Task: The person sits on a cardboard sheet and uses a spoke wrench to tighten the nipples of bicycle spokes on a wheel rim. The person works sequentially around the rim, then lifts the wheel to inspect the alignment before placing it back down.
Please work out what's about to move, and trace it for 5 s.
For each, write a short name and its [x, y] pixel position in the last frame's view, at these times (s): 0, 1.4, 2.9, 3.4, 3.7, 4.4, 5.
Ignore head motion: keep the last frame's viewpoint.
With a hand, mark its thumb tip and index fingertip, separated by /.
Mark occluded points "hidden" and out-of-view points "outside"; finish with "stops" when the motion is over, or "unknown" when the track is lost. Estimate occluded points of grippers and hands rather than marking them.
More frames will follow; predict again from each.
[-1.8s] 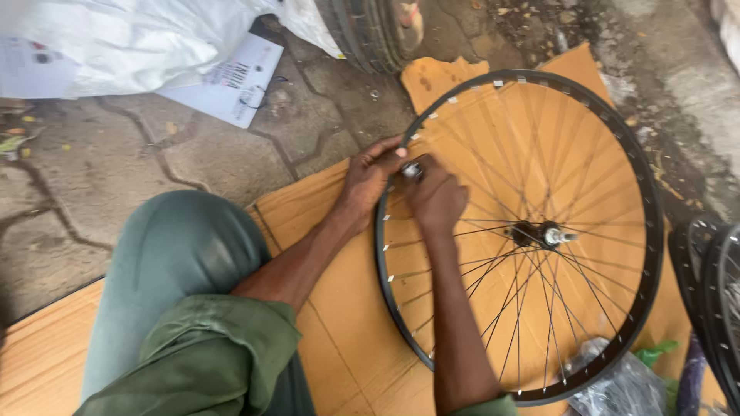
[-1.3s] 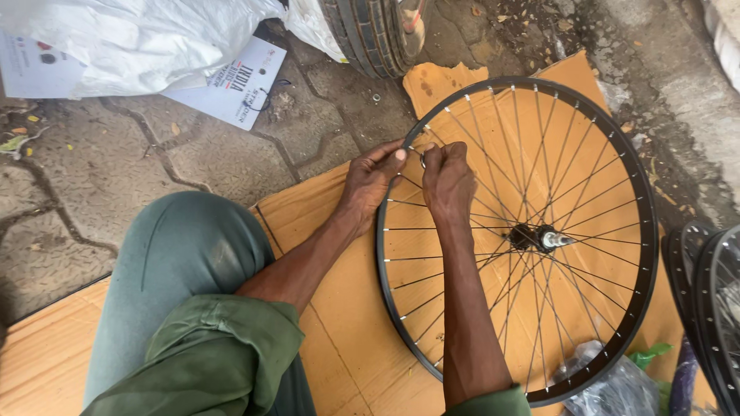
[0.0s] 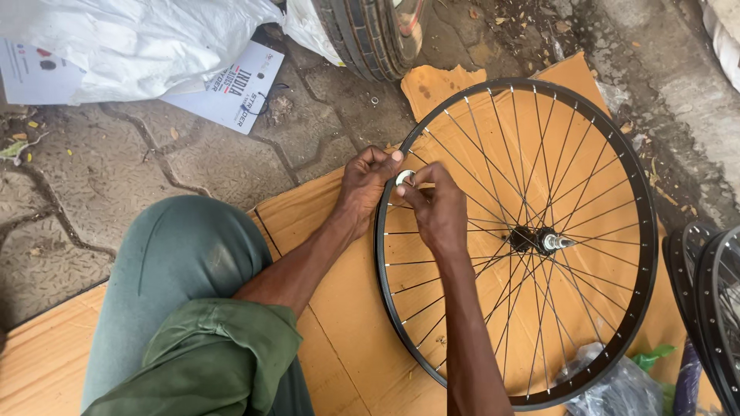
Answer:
round silver spoke wrench: [406, 180] [421, 171] [420, 193] [402, 192] [423, 172] [407, 188] [410, 190]
left hand: [401, 149]/[391, 167] [402, 158]/[399, 163] [403, 156]/[400, 162] [400, 159]/[398, 161] [398, 148]/[412, 146] [405, 155]/[409, 153] [403, 157]/[405, 149]
right hand: [401, 185]/[417, 184] [416, 169]/[422, 165] [413, 204]/[422, 181] [401, 196]/[409, 199] [424, 175]/[433, 177] [398, 189]/[409, 192] [402, 196]/[415, 195]

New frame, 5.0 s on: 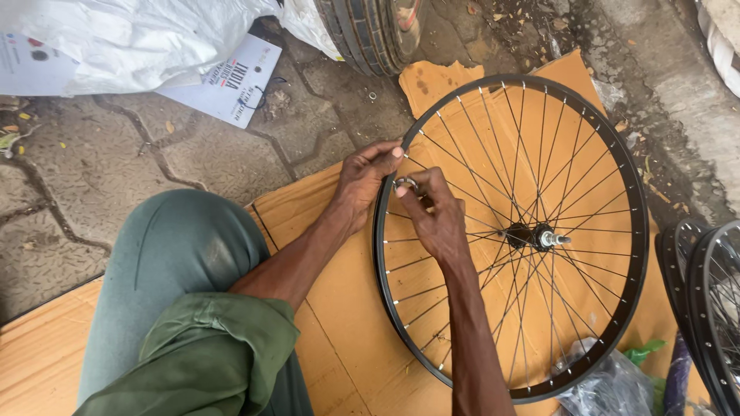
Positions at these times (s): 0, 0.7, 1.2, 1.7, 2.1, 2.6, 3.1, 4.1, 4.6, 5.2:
round silver spoke wrench: [407, 186] [399, 211] [398, 198] [414, 163] [413, 164] [407, 165] [415, 191] [429, 158] [421, 150] [417, 152]
right hand: [399, 192]/[412, 191] [404, 209]/[404, 210] [396, 199]/[402, 190] [406, 171]/[413, 168] [407, 174]/[423, 163] [396, 172]/[409, 177] [409, 191]/[413, 183] [423, 156]/[430, 150] [412, 161]/[428, 162] [406, 162]/[410, 158]

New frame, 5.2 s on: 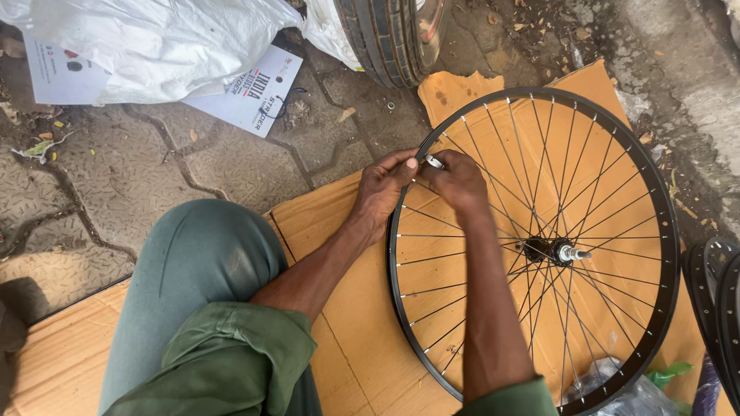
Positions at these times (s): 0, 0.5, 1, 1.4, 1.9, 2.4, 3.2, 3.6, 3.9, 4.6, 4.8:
round silver spoke wrench: [434, 162] [447, 148] [440, 168] [433, 160] [433, 190] [421, 183] [416, 202] [423, 184] [439, 157] stops
right hand: [422, 172]/[427, 167] [439, 149]/[459, 143] [433, 166]/[441, 161] [418, 164]/[427, 170] [427, 198]/[438, 188] [413, 190]/[422, 195] [409, 200]/[421, 210] [422, 184]/[427, 179] [434, 157]/[446, 164] [426, 171]/[444, 180] [434, 161]/[455, 157]

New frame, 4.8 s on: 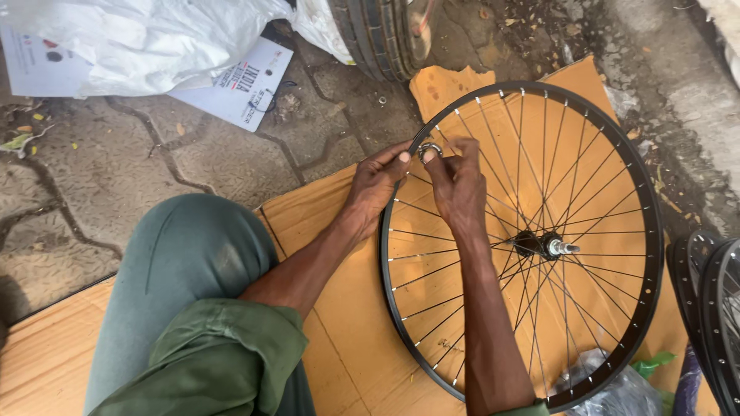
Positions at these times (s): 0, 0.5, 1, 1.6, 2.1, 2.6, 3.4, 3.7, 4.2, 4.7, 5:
round silver spoke wrench: [430, 153] [428, 154] [426, 152] [421, 168] [419, 171] [414, 170] [420, 170] [431, 193] [412, 184] [439, 164] [429, 156]
left hand: [411, 155]/[419, 145] [410, 156]/[416, 145] [405, 157]/[413, 146] [409, 154]/[403, 166] [407, 154]/[405, 163] [405, 156]/[403, 167] [406, 150]/[407, 161] [409, 152]/[419, 151] stops
right hand: [426, 156]/[447, 153] [426, 160]/[436, 155] [415, 165]/[433, 164] [428, 158]/[428, 169] [414, 175]/[417, 167] [407, 183]/[423, 183] [413, 181]/[423, 176] [422, 195]/[429, 179] [407, 199]/[416, 199] [429, 171]/[445, 158] [434, 150]/[432, 162]

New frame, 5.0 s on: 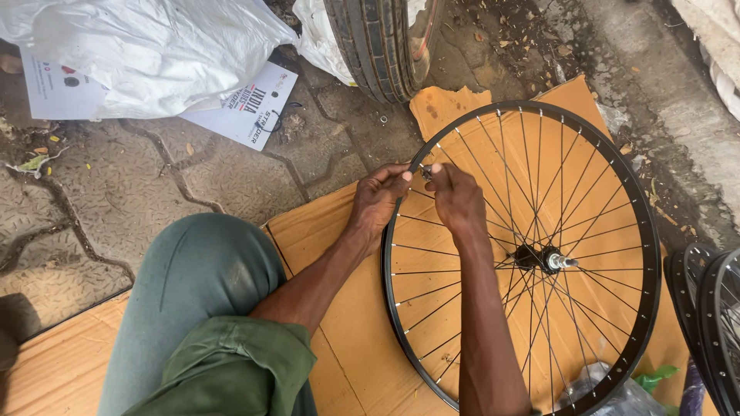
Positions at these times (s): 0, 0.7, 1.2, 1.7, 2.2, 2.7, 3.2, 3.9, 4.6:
round silver spoke wrench: [429, 172] [425, 174] [437, 199] [422, 190] [419, 190] [414, 191] [421, 217] [423, 184] [426, 168]
left hand: [413, 176]/[416, 170] [410, 179]/[414, 173] [409, 171]/[407, 181] [409, 169]/[403, 184] [408, 171]/[401, 186] [406, 172]/[400, 185] [407, 170]/[401, 185] [412, 175]/[415, 164] [411, 175]/[409, 178]
right hand: [434, 166]/[433, 177] [424, 173]/[434, 182] [428, 205]/[438, 187] [422, 193]/[440, 186] [415, 195]/[435, 186] [406, 194]/[420, 195] [413, 227]/[421, 211] [409, 190]/[420, 182] [424, 172]/[427, 173]

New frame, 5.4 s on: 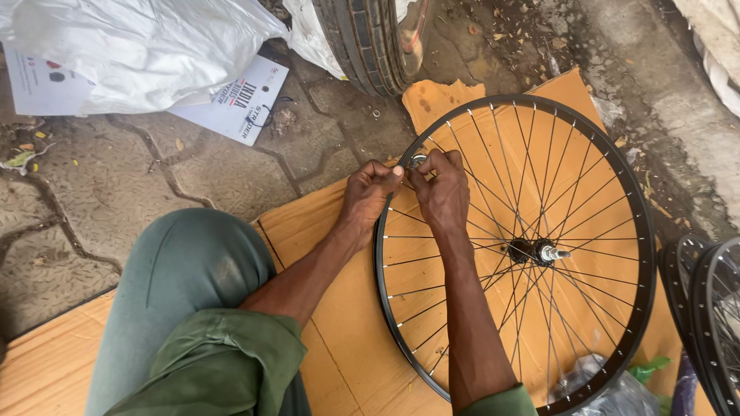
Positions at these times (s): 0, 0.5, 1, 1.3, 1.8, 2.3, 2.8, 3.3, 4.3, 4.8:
round silver spoke wrench: [419, 162] [421, 164] [422, 165] [422, 164] [422, 193] [409, 184] [410, 209] [402, 204] [421, 164] [423, 164]
left hand: [402, 168]/[392, 181] [402, 168]/[392, 184] [402, 168]/[392, 182] [403, 169]/[394, 182] [401, 166]/[392, 180] [402, 167]/[391, 181] [404, 165]/[399, 176] [399, 166]/[401, 176] [405, 169]/[408, 161] [402, 170]/[407, 161]
right hand: [413, 175]/[426, 179] [421, 153]/[421, 164] [415, 171]/[423, 170] [418, 163]/[426, 170] [411, 201]/[423, 190] [399, 194]/[413, 195] [411, 205]/[413, 209] [398, 219]/[412, 217] [412, 165]/[424, 165] [412, 169]/[432, 164]

